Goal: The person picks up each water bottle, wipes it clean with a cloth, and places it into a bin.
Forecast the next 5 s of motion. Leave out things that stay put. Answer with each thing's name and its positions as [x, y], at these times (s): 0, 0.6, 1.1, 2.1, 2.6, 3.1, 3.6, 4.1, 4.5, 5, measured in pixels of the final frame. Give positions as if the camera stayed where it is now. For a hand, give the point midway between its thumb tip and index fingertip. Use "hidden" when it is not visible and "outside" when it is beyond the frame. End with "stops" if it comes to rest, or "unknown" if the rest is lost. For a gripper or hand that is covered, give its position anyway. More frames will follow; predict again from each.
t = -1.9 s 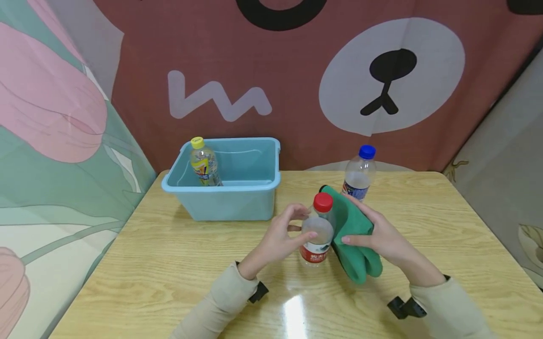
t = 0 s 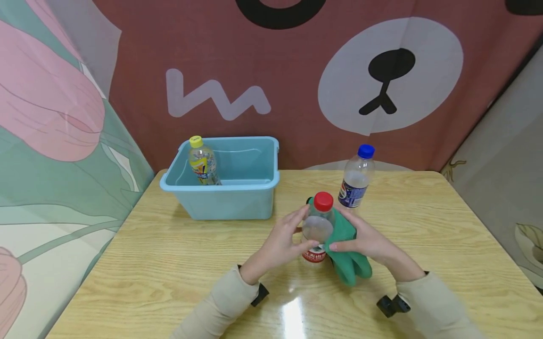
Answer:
clear bottle with red cap: [317, 231] [317, 232] [317, 232] [314, 232] [300, 226] [278, 224] [260, 219] [249, 214] [236, 211] [219, 200]
green cloth with black trim: [344, 245] [348, 254] [368, 249] [387, 261] [379, 269] stops
left hand: [317, 224] [318, 224] [318, 225] [314, 224] [299, 219] [278, 217] [258, 213] [248, 209] [235, 206] [216, 197]
right hand: [332, 224] [334, 231] [358, 231] [371, 248] [353, 264] [346, 246] [321, 213] [294, 187] [284, 178] [276, 177]

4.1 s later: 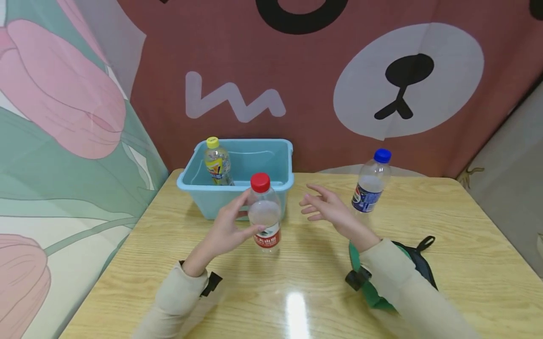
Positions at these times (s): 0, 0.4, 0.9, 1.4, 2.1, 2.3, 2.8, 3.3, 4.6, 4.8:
clear bottle with red cap: [265, 215] [252, 211] [237, 200] [221, 171] [230, 143] [232, 141] [235, 138] [237, 144] [249, 162] [249, 165]
left hand: [264, 209] [251, 207] [233, 197] [212, 167] [224, 133] [226, 129] [230, 126] [233, 124] [247, 147] [248, 151]
right hand: [309, 189] [298, 180] [290, 179] stops

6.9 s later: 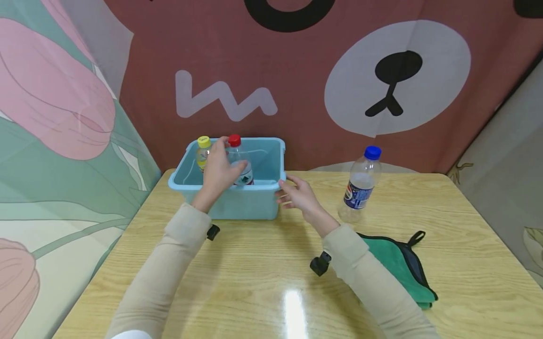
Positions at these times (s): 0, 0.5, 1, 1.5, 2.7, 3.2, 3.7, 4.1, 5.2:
green cloth with black trim: [393, 267] [393, 267] [393, 267] [393, 267] [384, 266] [395, 272] [418, 258] [430, 248] [437, 235]
left hand: [241, 149] [258, 154] [277, 175] [283, 195] [309, 207] [330, 193] [351, 171] [357, 170] [363, 176]
right hand: [284, 177] [297, 183] [317, 201] [343, 222] [364, 271] [380, 264] [423, 249] [436, 243] [448, 229]

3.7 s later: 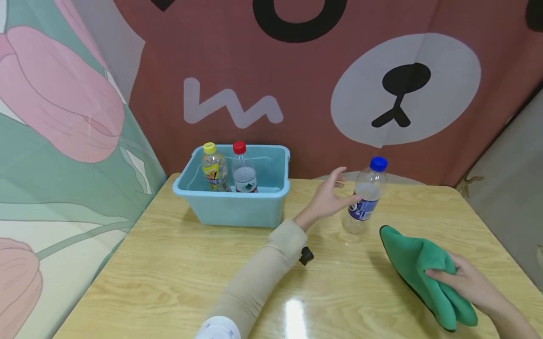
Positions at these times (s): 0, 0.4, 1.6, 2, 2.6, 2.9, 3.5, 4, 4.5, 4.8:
clear bottle with blue cap: [365, 196] [365, 196] [361, 198] [353, 203] [347, 217] [339, 226] [336, 229] stops
green cloth with black trim: [424, 273] [438, 263] [445, 250] [429, 243] [410, 234] [399, 229] [380, 229] [371, 233] [368, 242] [365, 249]
left hand: [356, 181] [362, 180] [369, 186] [361, 192] [353, 207] [346, 211] [340, 215] stops
right hand: [429, 264] [444, 258] [456, 244] unknown

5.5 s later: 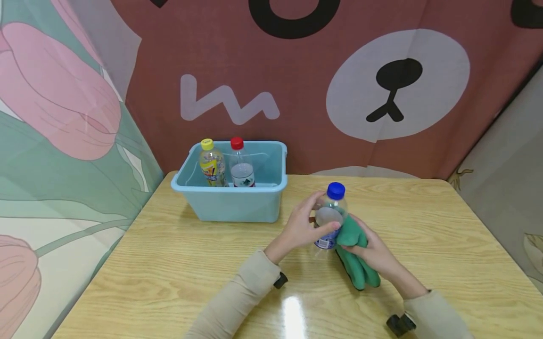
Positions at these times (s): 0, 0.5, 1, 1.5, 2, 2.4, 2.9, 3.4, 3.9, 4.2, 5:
green cloth with black trim: [356, 250] [364, 227] [358, 225] [355, 228] [354, 237] [353, 243] [352, 252] [357, 246] [362, 229] [363, 225] [359, 231]
right hand: [347, 228] [365, 211] [356, 210] [353, 213] [352, 219] [349, 223] [346, 229] [355, 224] [365, 211] [365, 208] [350, 212]

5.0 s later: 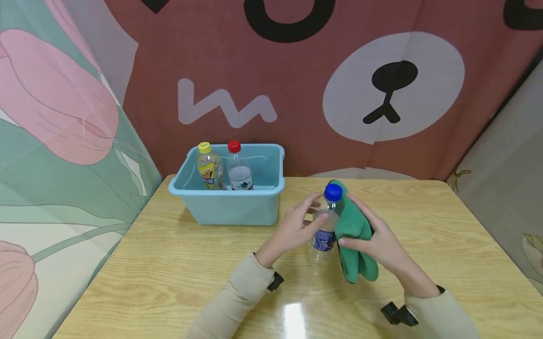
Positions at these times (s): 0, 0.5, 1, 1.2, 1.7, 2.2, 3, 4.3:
green cloth with black trim: [356, 233] [354, 233] [354, 234] [353, 237] [351, 248] [350, 257] [364, 243] [360, 238]
right hand: [347, 214] [343, 203] [338, 209] [339, 211] [338, 219] [334, 228] [351, 218] [342, 215]

